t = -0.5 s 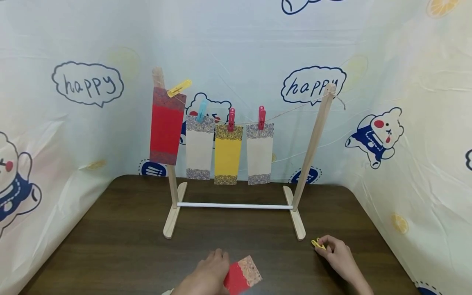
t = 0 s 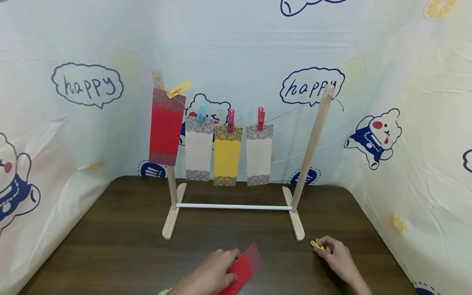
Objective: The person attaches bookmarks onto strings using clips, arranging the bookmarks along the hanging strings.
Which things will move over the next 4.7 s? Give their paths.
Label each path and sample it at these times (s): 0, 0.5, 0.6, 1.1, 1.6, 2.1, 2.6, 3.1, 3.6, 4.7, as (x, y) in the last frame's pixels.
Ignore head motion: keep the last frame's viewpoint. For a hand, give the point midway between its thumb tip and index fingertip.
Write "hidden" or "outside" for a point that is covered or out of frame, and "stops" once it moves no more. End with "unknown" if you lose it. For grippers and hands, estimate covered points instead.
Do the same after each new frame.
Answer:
red bookmark with patterned ends: (235, 277) (239, 262) (239, 260) (237, 257) (235, 254) (238, 247) (239, 244) (244, 234) (247, 223) (250, 211)
yellow plastic clip: (317, 245) (318, 243) (318, 240) (319, 234) (320, 233) (318, 225) (318, 226) (324, 214) (324, 195) (317, 185)
left hand: (232, 272) (233, 260) (233, 258) (234, 254) (231, 249) (236, 241) (237, 237) (242, 229) (243, 218) (245, 206)
right hand: (309, 249) (309, 246) (310, 244) (311, 238) (312, 230) (310, 222) (312, 224) (317, 222) (315, 197) (317, 187)

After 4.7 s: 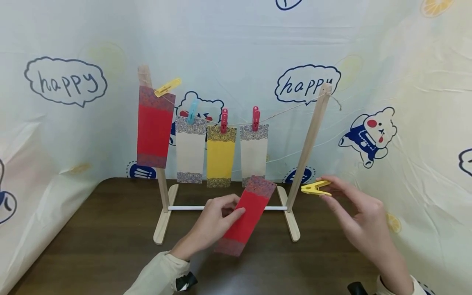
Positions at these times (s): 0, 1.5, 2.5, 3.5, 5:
red bookmark with patterned ends: (246, 216) (269, 188) (280, 172) (285, 160) (297, 152)
yellow plastic clip: (315, 188) (312, 155) (315, 136) (298, 111) (293, 110)
left hand: (240, 210) (256, 182) (264, 168) (270, 156) (280, 149)
right hand: (316, 190) (311, 157) (311, 138) (293, 107) (282, 104)

